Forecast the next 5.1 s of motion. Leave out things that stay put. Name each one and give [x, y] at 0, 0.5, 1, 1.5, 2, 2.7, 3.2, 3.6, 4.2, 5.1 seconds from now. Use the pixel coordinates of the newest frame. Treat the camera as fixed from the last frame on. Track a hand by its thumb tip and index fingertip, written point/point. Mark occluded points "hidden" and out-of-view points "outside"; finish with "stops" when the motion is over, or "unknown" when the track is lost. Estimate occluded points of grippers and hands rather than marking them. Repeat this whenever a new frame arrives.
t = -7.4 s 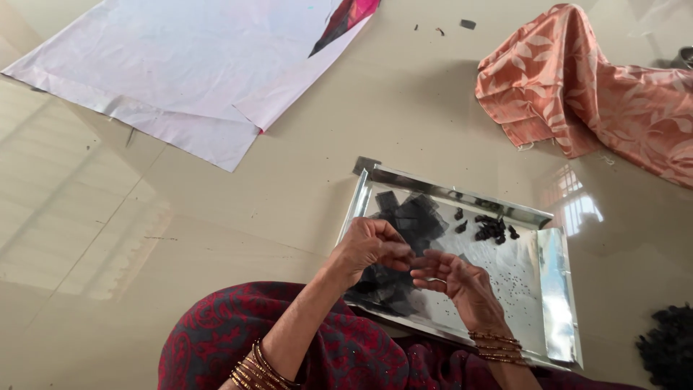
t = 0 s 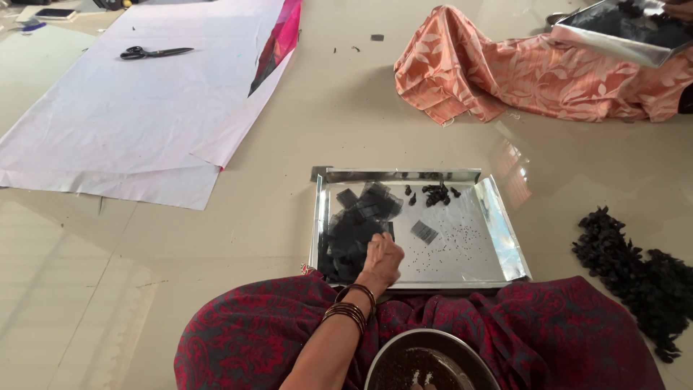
small black sheer fabric square: hidden [363, 224] [396, 261] outside outside [526, 344] outside outside [372, 371] outside
left hand: [388, 266]/[386, 258] [377, 236]/[375, 238] [383, 263]/[386, 273] [443, 387]/outside [430, 374]/[437, 369] outside outside/[451, 384] [390, 381]/[401, 387] [358, 359]/[372, 355] outside

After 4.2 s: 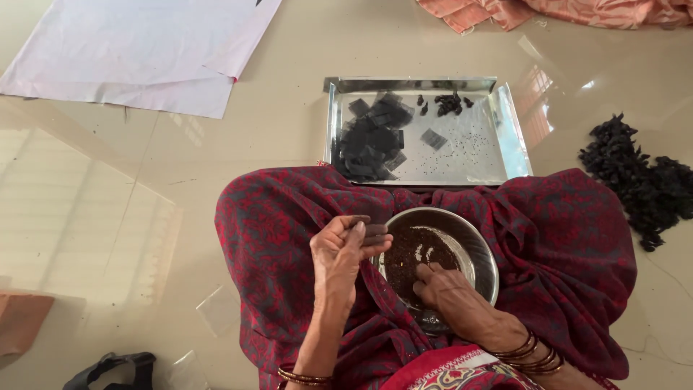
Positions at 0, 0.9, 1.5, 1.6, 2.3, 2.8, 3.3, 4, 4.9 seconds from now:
small black sheer fabric square: [372, 232] [425, 272] [415, 260] [419, 261] [426, 276] [429, 274] [426, 278] [429, 264] [416, 261]
left hand: [361, 222]/[372, 220] [435, 265]/[439, 264] [404, 253]/[414, 251] [405, 255]/[415, 253] [412, 263]/[419, 264] [416, 262]/[420, 264] [421, 264]/[423, 268] [412, 260]/[417, 251] [404, 254]/[415, 248]
right hand: [431, 298]/[424, 291] [445, 276]/[432, 265] [449, 275]/[454, 271] [450, 268]/[444, 268] [445, 270]/[446, 277] [442, 272]/[440, 276] [435, 276]/[436, 280] [447, 263]/[444, 266] [442, 277]/[445, 270]

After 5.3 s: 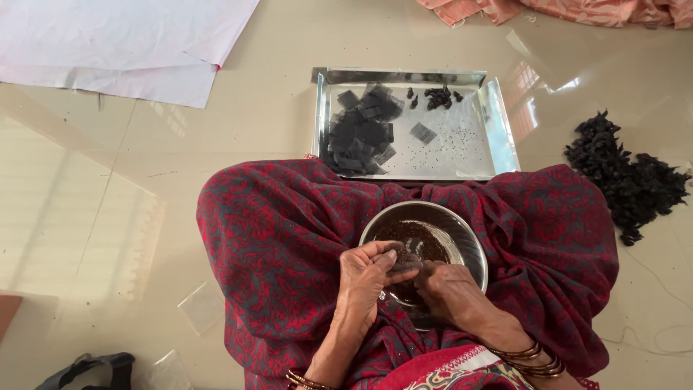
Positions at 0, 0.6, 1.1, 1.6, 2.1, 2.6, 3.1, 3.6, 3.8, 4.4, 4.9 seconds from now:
small black sheer fabric square: [405, 258] [413, 267] [407, 262] [415, 265] [418, 269] [419, 270] [420, 267] [420, 267] [420, 267] [417, 263] [417, 261]
left hand: [393, 251]/[403, 245] [405, 255]/[417, 254] [397, 251]/[408, 249] [403, 253]/[413, 251] [406, 255]/[413, 255] [409, 258]/[411, 260] [412, 258]/[413, 260] [402, 259]/[411, 253] [407, 267]/[411, 254] [411, 261]/[409, 258] [412, 260]/[407, 253]
right hand: [425, 292]/[425, 287] [432, 265]/[424, 258] [436, 264]/[436, 266] [434, 264]/[429, 266] [435, 270]/[433, 272] [434, 266]/[430, 265] [433, 266]/[428, 263] [440, 266]/[431, 260] [443, 267]/[429, 259] [430, 269]/[424, 260] [425, 269]/[418, 259]

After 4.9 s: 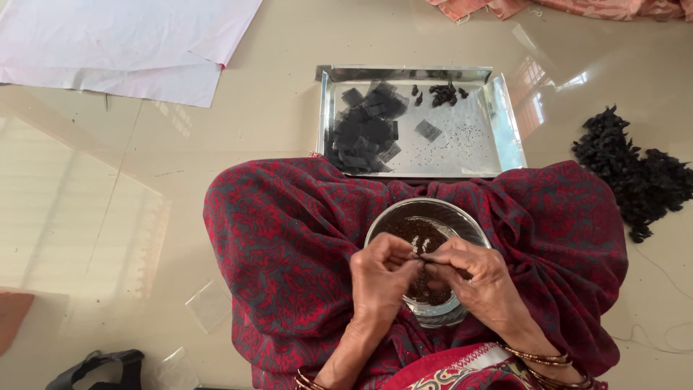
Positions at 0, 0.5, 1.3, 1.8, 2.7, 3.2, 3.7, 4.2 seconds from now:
small black sheer fabric square: [422, 261] [427, 260] [425, 268] [425, 273] [416, 278] [421, 282] [426, 285] [423, 294]
left hand: [417, 260]/[411, 253] [420, 265]/[418, 259] [420, 262]/[429, 263] [427, 280]/[428, 269] [410, 277]/[413, 275] [416, 282]/[416, 278] [418, 285]/[417, 283] [418, 292]/[417, 292]
right hand: [430, 269]/[423, 258] [434, 270]/[425, 249] [431, 268]/[427, 261] [434, 270]/[430, 265] [423, 289]/[414, 266] [426, 289]/[422, 272] [433, 287]/[429, 277] [446, 311]/[422, 287]

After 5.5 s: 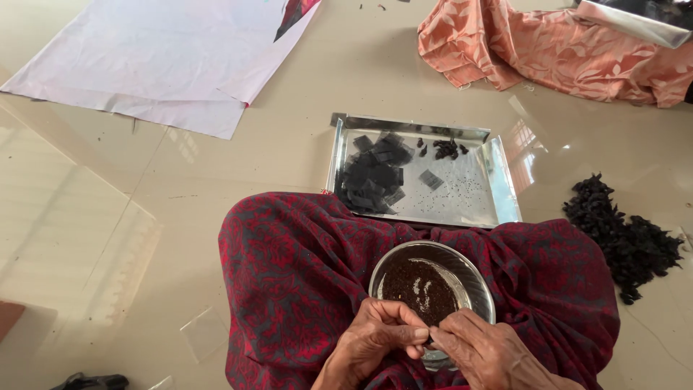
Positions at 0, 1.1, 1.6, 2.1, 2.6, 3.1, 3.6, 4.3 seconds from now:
small black sheer fabric square: [430, 338] hidden hidden [445, 342] [439, 357] stops
left hand: [423, 333]/[422, 331] [435, 345]/[433, 341] [439, 358]/[440, 353] [435, 337]/[433, 336] [431, 351]/[429, 345] [439, 357]/[437, 351] [435, 339]/[425, 326] [432, 353]/[431, 348]
right hand: [454, 351]/[436, 328] [453, 348]/[441, 332] [454, 352]/[458, 359] [453, 332]/[457, 335] [449, 351]/[442, 341] [453, 348]/[461, 361] [454, 336]/[456, 335] [448, 346]/[455, 347]

